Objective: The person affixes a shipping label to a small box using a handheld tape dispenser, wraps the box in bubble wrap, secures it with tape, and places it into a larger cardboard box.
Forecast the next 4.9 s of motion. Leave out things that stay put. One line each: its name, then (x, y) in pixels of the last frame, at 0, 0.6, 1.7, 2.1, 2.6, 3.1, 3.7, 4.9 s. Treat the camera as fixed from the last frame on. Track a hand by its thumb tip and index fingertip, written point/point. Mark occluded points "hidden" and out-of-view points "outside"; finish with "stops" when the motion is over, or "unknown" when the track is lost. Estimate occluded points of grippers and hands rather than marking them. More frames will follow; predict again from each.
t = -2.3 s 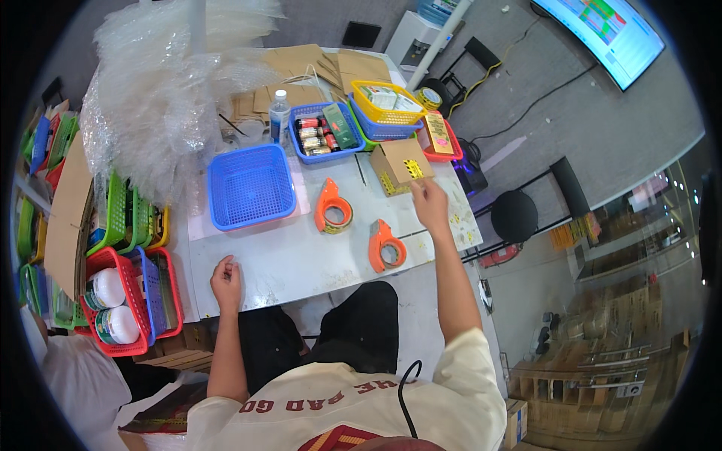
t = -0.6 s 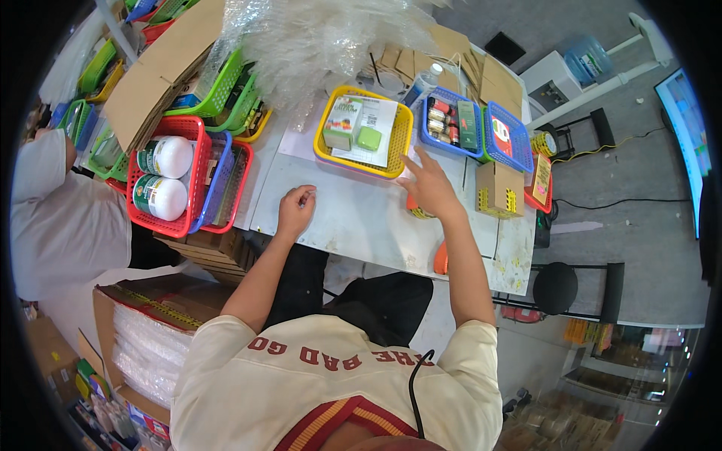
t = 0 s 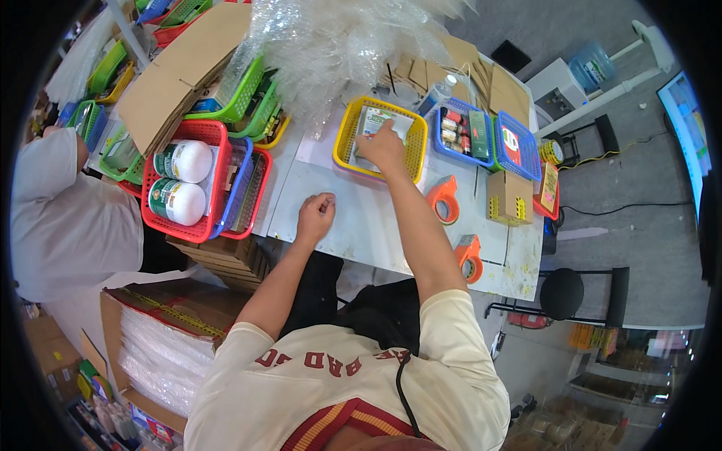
green and white calcium box: (371, 126) (416, 217) (421, 227) stops
sheet of bubble wrap: hidden hidden outside hidden (372, 276) (403, 288) (415, 273) (419, 287)
left hand: (332, 204)/(333, 197) (335, 198)/(335, 194) outside unknown
right hand: (358, 135)/(388, 126) (408, 235)/(431, 228) (379, 259)/(385, 246) (391, 252)/(405, 233) (415, 305)/(417, 278) (432, 292)/(431, 293) (460, 280)/(460, 275) (490, 305)/(493, 301)

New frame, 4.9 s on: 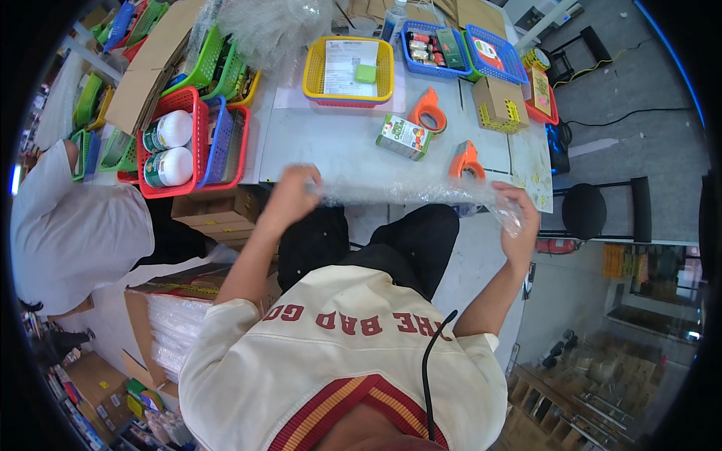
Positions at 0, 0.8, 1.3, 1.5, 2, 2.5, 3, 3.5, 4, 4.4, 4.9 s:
green and white calcium box: (403, 136) (392, 128) (375, 103) (326, 144) (327, 147) (315, 136) (305, 133) (292, 141) (305, 131) stops
sheet of bubble wrap: (412, 194) (357, 169) (349, 158) (373, 167) (367, 163) (354, 170) (353, 154) (371, 157) (372, 153) (368, 149) (375, 151)
left hand: (316, 193)/(315, 184) (319, 176)/(310, 150) (321, 175)/(310, 150) (300, 155)/(297, 143) (347, 147)/(317, 118) (328, 153)/(316, 119) (313, 144)/(303, 115) (277, 152)/(261, 135) (289, 152)/(277, 145) (288, 144)/(281, 144) (288, 144)/(287, 142)
right hand: (495, 202)/(497, 197) (395, 148)/(400, 117) (368, 124)/(395, 81) (315, 146)/(335, 108) (394, 160)/(394, 150) (373, 153)/(378, 147) (372, 154)/(379, 142) (300, 171)/(306, 113) (319, 160)/(326, 99) (312, 163)/(318, 107) (311, 164)/(320, 109)

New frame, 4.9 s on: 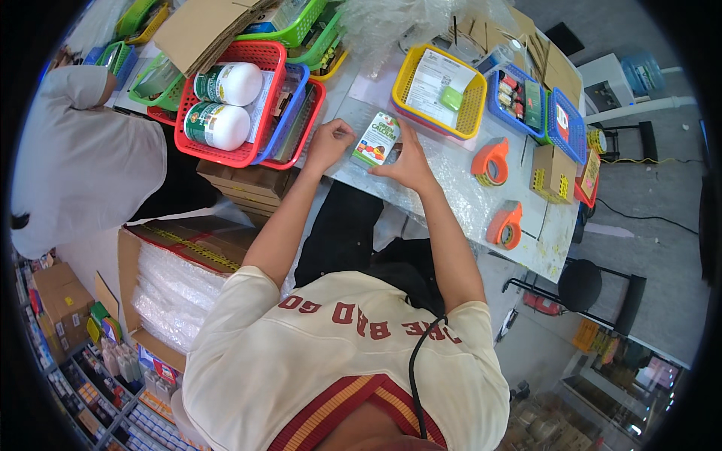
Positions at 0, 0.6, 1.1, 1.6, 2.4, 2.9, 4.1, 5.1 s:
green and white calcium box: (377, 140) (378, 139) (384, 144) (391, 157) (385, 163) (372, 161) (376, 164) (383, 170)
sheet of bubble wrap: (434, 178) (434, 179) (436, 183) (441, 193) (425, 201) (422, 199) (418, 193) (430, 193)
left hand: (351, 136)/(350, 134) (353, 137)/(355, 136) (362, 142)/(367, 136) (386, 178)/(386, 135) (369, 204)/(376, 149) (352, 189)/(364, 140) (365, 162)/(365, 132) (381, 180)/(375, 157)
right hand: (373, 171)/(400, 117) (372, 169)/(401, 116) (379, 175)/(412, 124) (399, 162)/(404, 159) (386, 193)/(410, 130) (365, 191)/(407, 136) (382, 167)/(387, 169) (402, 179)/(410, 175)

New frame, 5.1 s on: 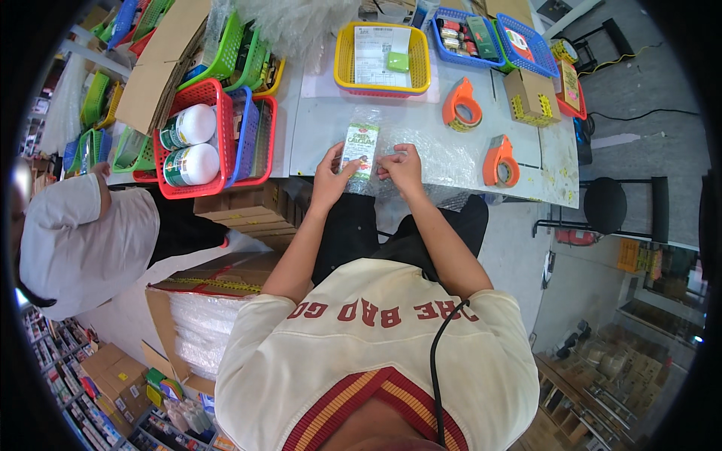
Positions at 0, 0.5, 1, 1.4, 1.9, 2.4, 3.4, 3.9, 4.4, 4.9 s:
green and white calcium box: (359, 152) (359, 148) (387, 146) (375, 149) (392, 152) (404, 151) (395, 154) (394, 144) (405, 160) (414, 144)
sheet of bubble wrap: (412, 158) (410, 150) (416, 147) (399, 148) (404, 153) (409, 153) (398, 156) (395, 144) (407, 162) (416, 144)
left hand: (358, 162)/(347, 143) (356, 161)/(344, 143) (386, 169)/(364, 144) (368, 170)/(356, 148) (378, 175)/(377, 146) (397, 173)/(393, 143) (391, 179)/(387, 151) (378, 166)/(386, 150) (386, 173)/(399, 138) (402, 167)/(401, 136)
right hand: (380, 154)/(387, 148) (377, 142)/(371, 154) (407, 145)/(404, 144) (392, 149)/(392, 150) (403, 156)/(402, 157) (421, 141)/(440, 138) (426, 137)/(425, 134) (388, 175)/(406, 144) (433, 181)/(446, 158) (484, 171)/(489, 172)

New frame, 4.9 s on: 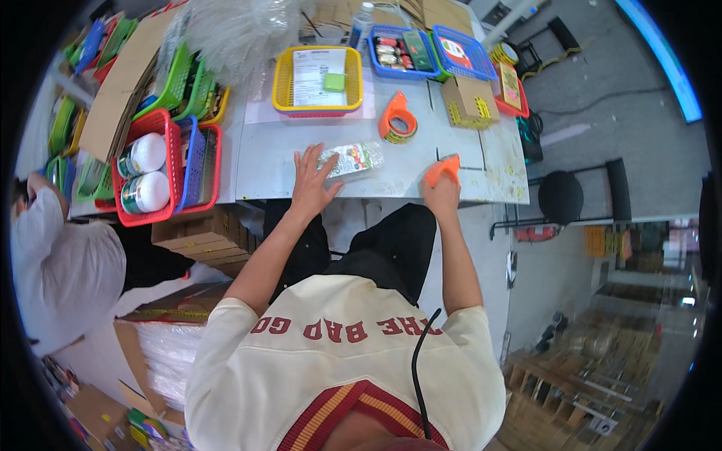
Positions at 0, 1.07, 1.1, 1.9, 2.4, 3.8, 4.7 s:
orange dispenser with clear tape: (442, 174) (371, 221) (370, 220) (371, 202) (364, 202) (360, 211) (395, 215)
left hand: (339, 184)/(335, 154) (353, 182)/(355, 192) (352, 180)/(353, 190) (335, 133)/(331, 138) (337, 143)/(329, 143) (343, 152)/(349, 141) (349, 172)/(350, 142)
right hand: (423, 178)/(429, 179) (374, 248)/(376, 239) (372, 246)/(374, 238) (372, 212)/(376, 202) (365, 210)/(375, 187) (360, 217)/(369, 193) (411, 200)/(406, 193)

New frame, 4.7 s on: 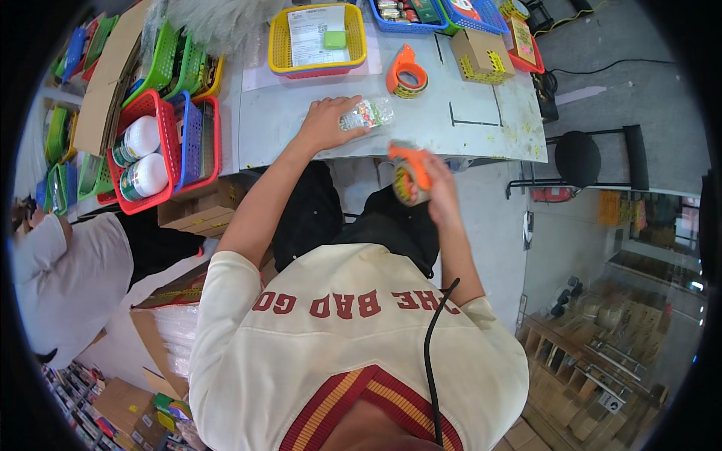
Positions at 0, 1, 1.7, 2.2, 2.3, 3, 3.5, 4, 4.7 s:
green and white calcium box: (359, 116) (354, 120) (361, 125) (363, 124) (362, 125) (361, 124) (363, 124) (367, 126) (370, 126)
orange dispenser with clear tape: (411, 174) (458, 133) (458, 133) (458, 133) (458, 133) (457, 125) (457, 135) (452, 119) (403, 67)
left hand: (360, 130)/(358, 99) (343, 141)/(339, 117) (350, 136)/(350, 106) (351, 135)/(359, 112) (352, 134)/(358, 114) (350, 129)/(356, 112) (356, 131)/(359, 112) (365, 134)/(368, 115) (371, 135)/(373, 115)
right hand: (427, 158)/(421, 151) (371, 140)/(372, 114) (375, 129)/(374, 111) (375, 128)/(371, 117) (375, 129)/(371, 119) (436, 133)/(456, 128) (453, 136)/(451, 138) (486, 127)/(474, 124) (450, 74)/(438, 65)

